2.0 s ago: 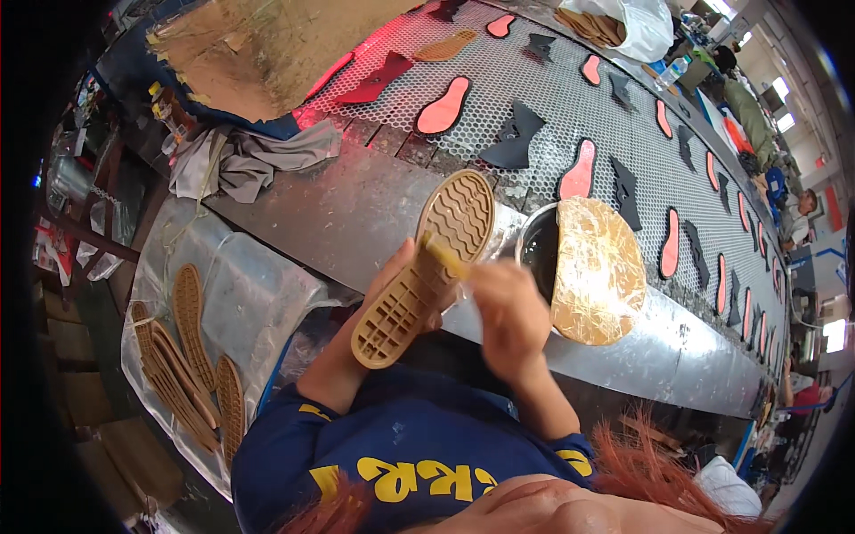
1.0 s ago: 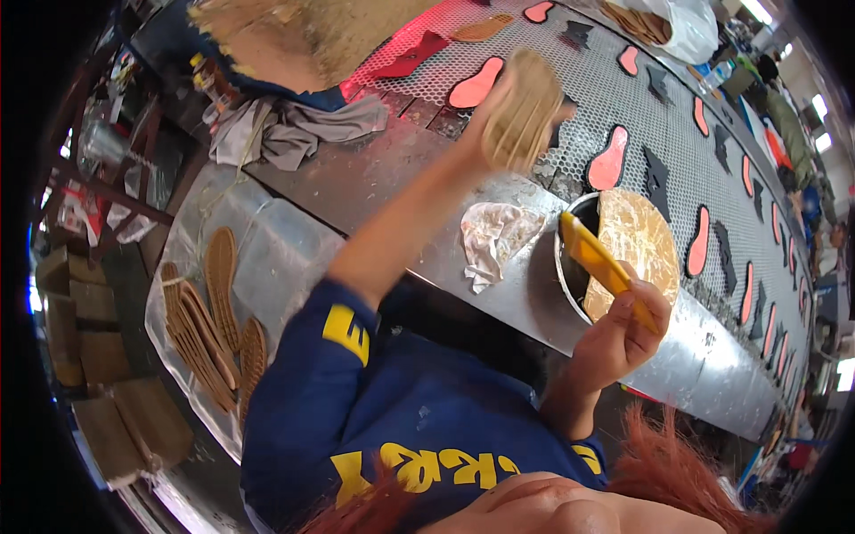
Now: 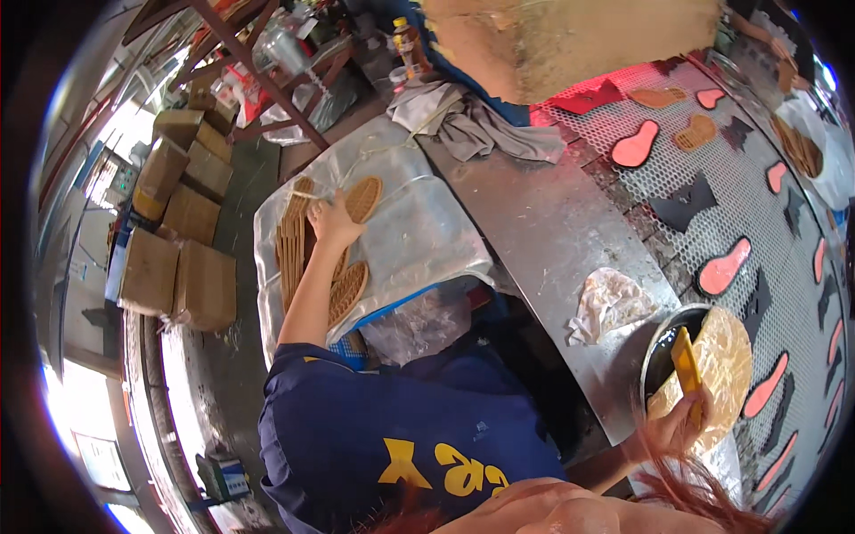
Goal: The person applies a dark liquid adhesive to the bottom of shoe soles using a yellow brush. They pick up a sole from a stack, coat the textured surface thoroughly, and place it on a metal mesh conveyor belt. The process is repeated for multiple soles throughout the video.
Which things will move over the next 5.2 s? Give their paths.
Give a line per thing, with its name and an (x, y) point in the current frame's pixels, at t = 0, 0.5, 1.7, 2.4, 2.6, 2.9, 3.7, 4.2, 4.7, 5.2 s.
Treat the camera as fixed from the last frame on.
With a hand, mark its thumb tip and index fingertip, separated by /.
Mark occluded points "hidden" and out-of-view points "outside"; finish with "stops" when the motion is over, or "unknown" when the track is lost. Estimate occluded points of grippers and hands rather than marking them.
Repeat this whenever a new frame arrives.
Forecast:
yellow brush: (687, 367) (673, 374) (656, 368) (648, 351) (655, 354) (678, 350) (665, 294) (605, 334) (581, 352) (597, 350)
tan rubber shoe sole: hidden (405, 170) (524, 205) (615, 285) (614, 278) (610, 289) (618, 304) (621, 301) (620, 297) (624, 309)
left hand: (360, 227)/(340, 187) (401, 205)/(383, 153) (513, 202)/(529, 205) (573, 280)/(605, 296) (565, 274)/(600, 285) (569, 274)/(603, 287) (576, 289)/(611, 305) (580, 270)/(618, 292) (588, 241)/(632, 281) (595, 244)/(634, 291)
right hand: (693, 401)/(701, 390) (672, 395)/(681, 386) (644, 369)/(656, 359) (643, 367)/(655, 357) (656, 366)/(664, 359) (687, 382)/(694, 369) (641, 329)/(657, 322) (597, 372)/(609, 365) (584, 393)/(592, 387) (636, 372)/(627, 370)

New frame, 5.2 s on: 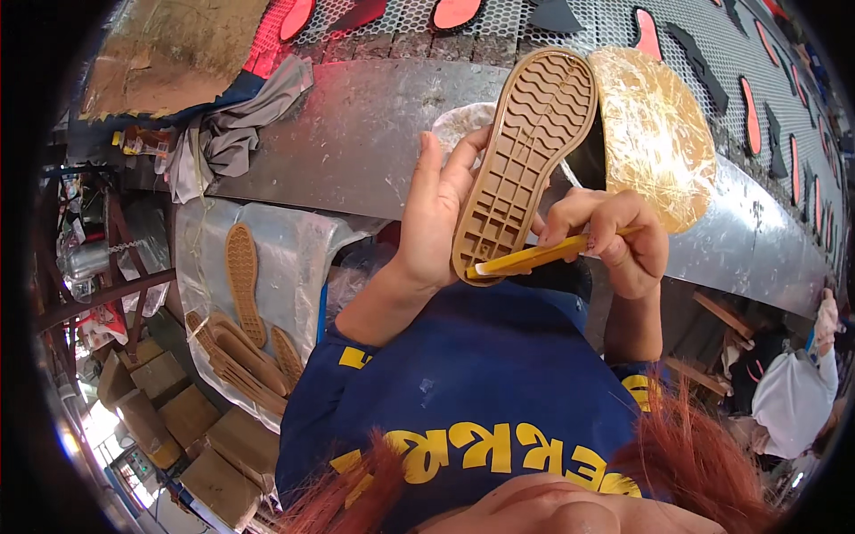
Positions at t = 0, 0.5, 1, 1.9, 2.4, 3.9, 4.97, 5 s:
yellow brush: (532, 256) (636, 142) (603, 143) (535, 149) (495, 161) (362, 251) (511, 82) (499, 83)
tan rubber shoe sole: (522, 163) (498, 142) (378, 142) (396, 180) (399, 185) (438, 186) (420, 141) (423, 146)
left hand: (415, 131)/(516, 129) (429, 133)/(496, 131) (393, 171)/(379, 104) (463, 193)/(409, 135) (472, 206)/(415, 138) (505, 200)/(492, 129) (355, 138)/(448, 109) (356, 143)/(452, 114)
right hand: (604, 244)/(591, 244) (682, 178)/(669, 163) (549, 164)/(549, 152) (536, 212)/(561, 176) (506, 249)/(523, 199) (410, 376)/(404, 309) (552, 142)/(557, 113) (548, 141)/(552, 111)

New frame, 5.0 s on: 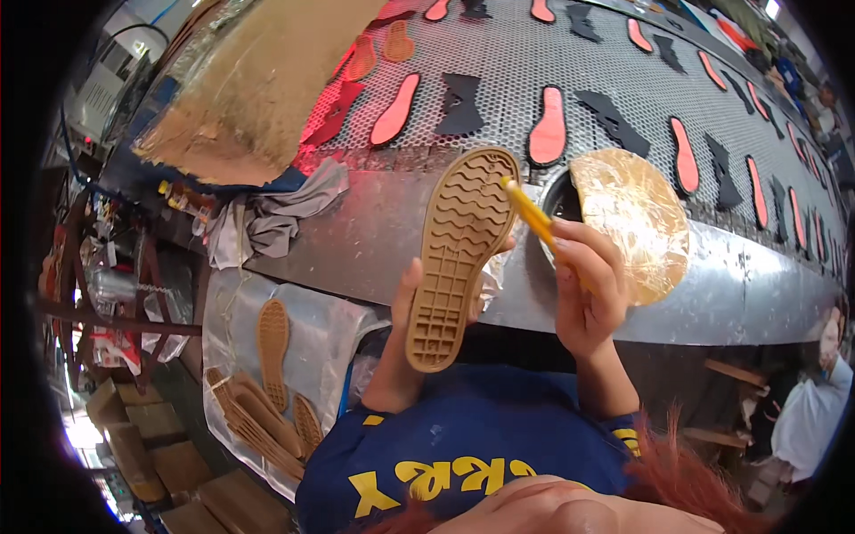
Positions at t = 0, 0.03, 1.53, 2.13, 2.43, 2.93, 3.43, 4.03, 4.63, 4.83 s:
yellow brush: (532, 215) (523, 216) (542, 298) (604, 271) (615, 253) (589, 274) (590, 269) (601, 259) (615, 244) (586, 239)
tan rubber shoe sole: (457, 254) (461, 257) (458, 252) (418, 37) stops
tan rubber shoe sole: (274, 351) (274, 351) (274, 351) (274, 351) (274, 351) (265, 336) (293, 243) (437, 209) (520, 268) (530, 273)
left hand: (411, 250)/(481, 229) (413, 254)/(484, 233) (427, 221)/(481, 207) (394, 184)/(395, 170) (305, 332)/(259, 304) (285, 353)/(262, 334) (310, 238)/(254, 227) (428, 234)/(455, 230) (463, 291)/(537, 299) (473, 304)/(546, 309)
right hand: (561, 257)/(564, 238) (558, 257)/(561, 237) (566, 303)/(559, 298) (625, 276)/(619, 271) (624, 264)/(622, 251) (585, 268)/(578, 258) (595, 271)/(594, 262) (616, 262)/(617, 251) (641, 297)/(634, 274) (597, 305)/(601, 279)

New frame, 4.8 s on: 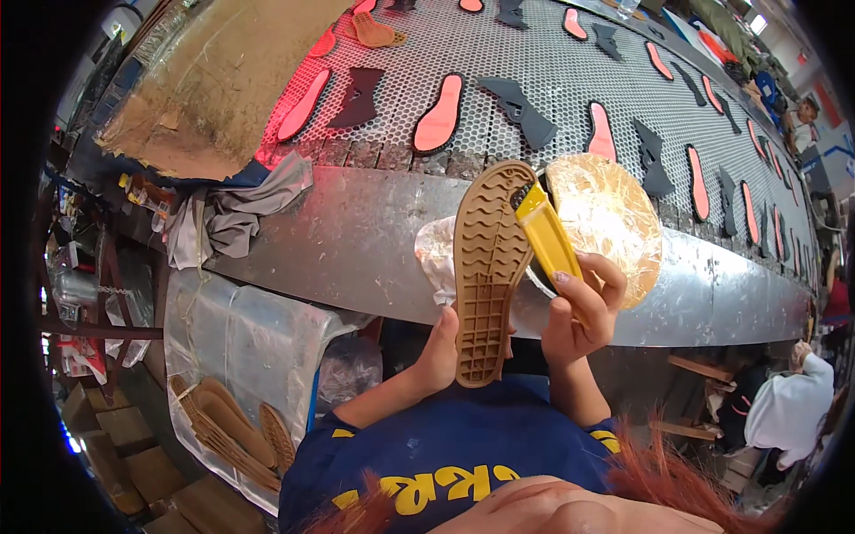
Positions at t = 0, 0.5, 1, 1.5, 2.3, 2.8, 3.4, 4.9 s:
yellow brush: (546, 236) (556, 238) (538, 260) (494, 305) (493, 340) (504, 328) (509, 321) hidden
tan rubber shoe sole: (489, 271) (505, 279) (501, 280) (482, 275) (474, 260) (480, 271) (488, 284) (625, 272)
left hand: (432, 302)/(506, 307) (458, 333)/(513, 321) (458, 331)/(504, 311) (424, 279)/(498, 283) (414, 243)/(498, 253) (414, 244)/(498, 254) (425, 247)/(509, 270) (415, 295)/(370, 201)
right hand: (559, 302)/(562, 276) (565, 300)/(565, 272) (553, 313)/(559, 289) (500, 352)/(513, 331) (531, 379)/(532, 357) (550, 308)/(551, 295) (546, 290)/(541, 281) (534, 273)/(536, 262)

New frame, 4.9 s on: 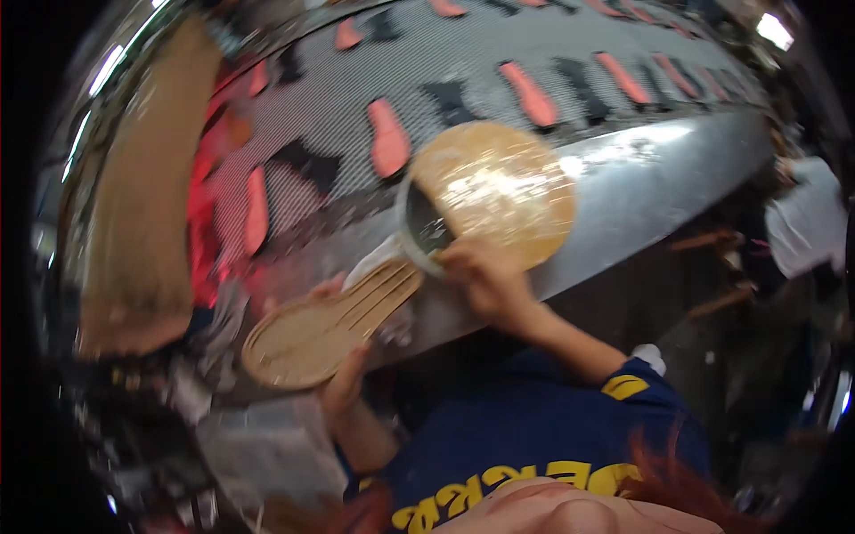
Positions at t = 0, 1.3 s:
tan rubber shoe sole: (331, 327) (364, 341)
left hand: (360, 349)/(288, 293) (428, 378)/(315, 339)
right hand: (460, 268)/(453, 258) (457, 336)/(451, 307)

